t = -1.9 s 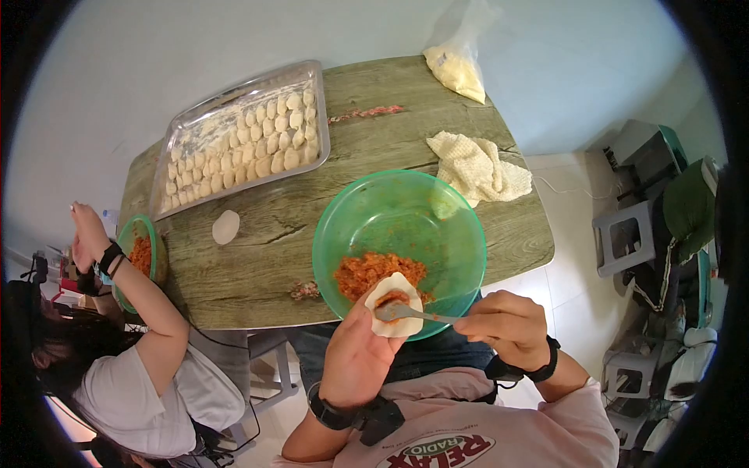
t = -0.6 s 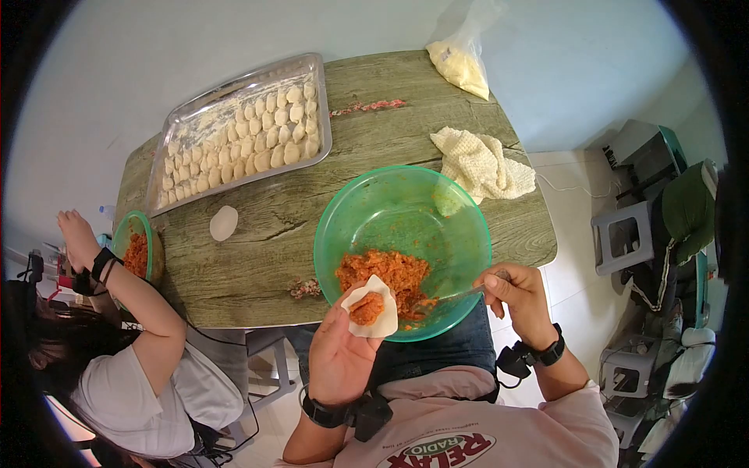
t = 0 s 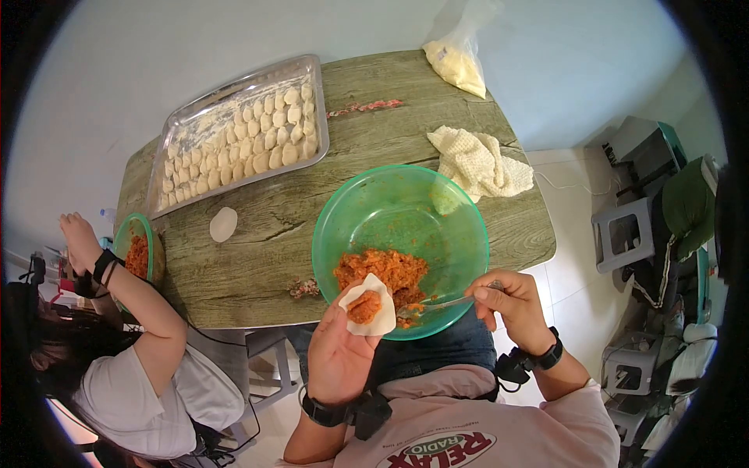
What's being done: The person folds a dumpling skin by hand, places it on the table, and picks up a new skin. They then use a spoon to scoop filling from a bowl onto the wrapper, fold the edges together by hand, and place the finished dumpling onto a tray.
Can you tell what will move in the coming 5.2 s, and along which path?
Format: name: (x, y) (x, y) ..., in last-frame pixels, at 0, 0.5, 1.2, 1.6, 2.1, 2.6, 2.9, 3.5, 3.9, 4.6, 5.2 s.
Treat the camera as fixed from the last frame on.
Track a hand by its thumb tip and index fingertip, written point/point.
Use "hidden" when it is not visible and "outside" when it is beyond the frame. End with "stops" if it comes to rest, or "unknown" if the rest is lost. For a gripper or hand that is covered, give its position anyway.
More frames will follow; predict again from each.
dumpling wrapper with orange filling: (366, 305) (364, 306) (362, 306) (358, 308) (360, 309) (362, 308) (361, 309) (364, 309) (372, 308) (396, 311) (390, 307)
metal spoon: (448, 303) (456, 302) (445, 294) (415, 299) (421, 255) (428, 259) (432, 261) (440, 264) (457, 261) (437, 319) (449, 317)
right hand: (480, 288)/(471, 294) (484, 294)/(474, 297) (462, 291)/(454, 275) (428, 331)/(415, 314) (449, 236)/(438, 241) (434, 260)/(426, 242) (434, 302)/(422, 285) (474, 257)/(461, 252) (501, 251)/(491, 246) (491, 331)/(484, 322) (493, 340)/(487, 329)

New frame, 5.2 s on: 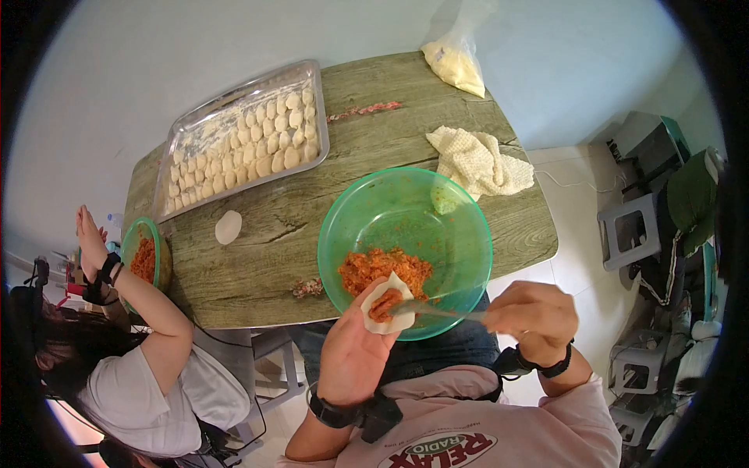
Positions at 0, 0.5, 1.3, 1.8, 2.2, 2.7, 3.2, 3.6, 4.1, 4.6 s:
dumpling wrapper with orange filling: (387, 304) (378, 306) (411, 319) (415, 324) (419, 327) (421, 330) (416, 326) (419, 329) (420, 329) (415, 323)
metal spoon: (442, 312) (430, 308) (431, 304) stops
left hand: (354, 307)/(382, 280) (384, 335)/(372, 283) (423, 353)/(408, 292) (423, 345)/(405, 298) (426, 348)/(413, 307) (430, 351)/(418, 310) (421, 344)/(408, 310) (423, 347)/(410, 313) unknown
right hand: (487, 336)/(480, 325) (446, 339)/(439, 321) (436, 337)/(429, 330) (442, 326)/(444, 297) (445, 327)/(437, 305) (447, 323)/(446, 313) (446, 319)/(444, 311) (443, 320)/(446, 315) (450, 318)/(452, 305) (454, 309)/(446, 309)

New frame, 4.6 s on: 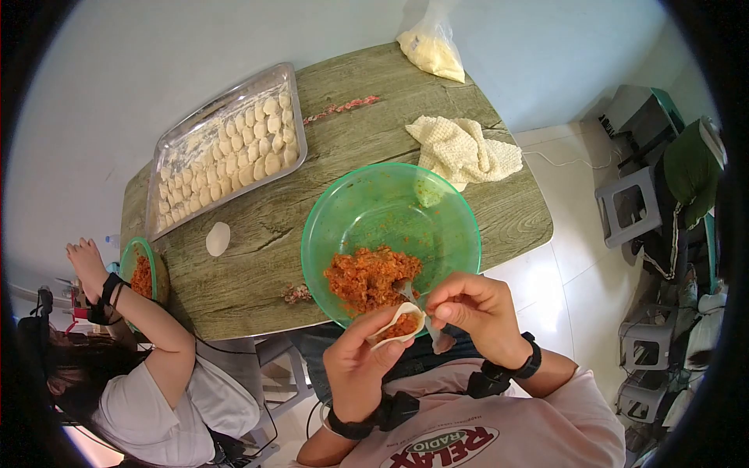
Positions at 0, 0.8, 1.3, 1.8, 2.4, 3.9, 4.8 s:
left hand: (402, 343)/(388, 308) (401, 346)/(392, 313) (407, 348)/(394, 312) (407, 349)/(395, 313) (412, 348)/(398, 315) (410, 345)/(406, 318) (413, 351)/(405, 319)
right hand: (439, 308)/(431, 308) (431, 317)/(425, 310) (434, 313)/(432, 309) (433, 317)/(428, 313) (433, 317)/(427, 311) (432, 323)/(429, 314) (430, 324)/(427, 310)

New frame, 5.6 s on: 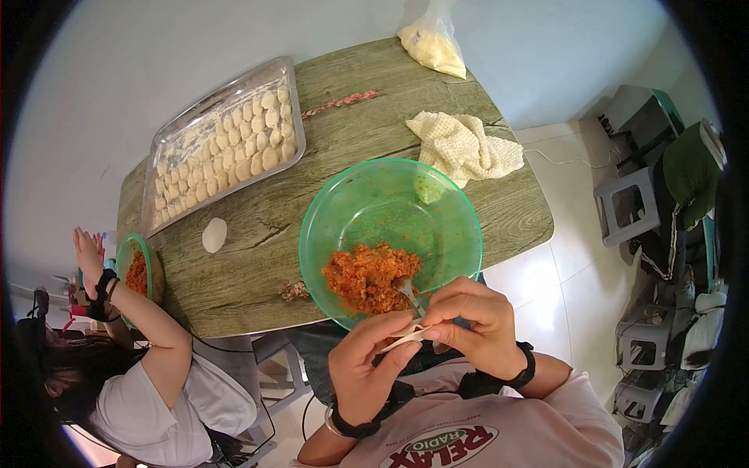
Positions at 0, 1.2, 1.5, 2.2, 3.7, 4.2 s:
left hand: (413, 346)/(404, 316) (406, 344)/(385, 304) (410, 345)/(387, 306) unknown
right hand: (424, 338)/(428, 322) (435, 323)/(433, 301) (424, 334)/(428, 316) (427, 334)/(432, 320) (425, 332)/(435, 320) (426, 333)/(428, 319)

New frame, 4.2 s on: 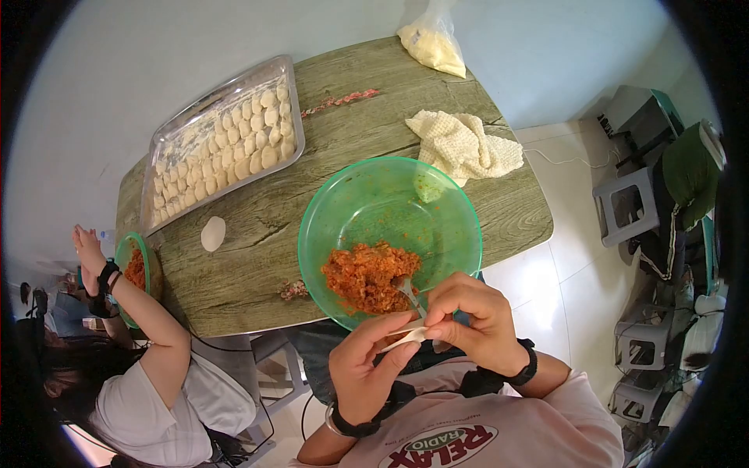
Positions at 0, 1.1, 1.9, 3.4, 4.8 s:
dumpling wrapper with orange filling: (406, 337) (419, 328) (423, 330) (422, 333) (416, 334)
left hand: (413, 347)/(403, 315) (416, 340)/(406, 311) (395, 337)/(388, 328) (397, 342)/(388, 333) (409, 337)/(395, 332)
right hand: (426, 332)/(428, 318) (428, 344)/(413, 305) (433, 345)/(420, 311) (427, 347)/(419, 319) (418, 351)/(415, 309)

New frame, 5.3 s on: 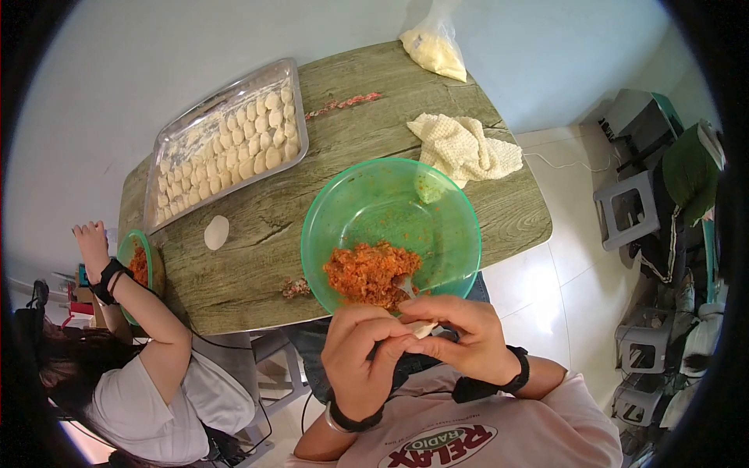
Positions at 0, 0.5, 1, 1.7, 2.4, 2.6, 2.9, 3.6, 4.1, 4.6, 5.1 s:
dumpling wrapper with orange filling: (419, 330) (419, 330) (413, 322) (404, 325) (395, 321) (395, 321) (398, 322) (400, 321) (399, 320) (398, 319) (411, 319)
left hand: (409, 334)/(398, 328) (412, 336)/(401, 326) (419, 338)/(395, 300) (411, 340)/(399, 308) (396, 331)/(384, 305) unknown
right hand: (412, 347)/(408, 305) (408, 346)/(403, 306) (417, 335)/(414, 293) (433, 313)/(425, 306) (427, 309)/(425, 308) (430, 314)/(426, 306) (430, 310)/(427, 303) (429, 312)/(428, 306) (427, 308)/(425, 302) (415, 330)/(404, 299) (422, 329)/(415, 305)

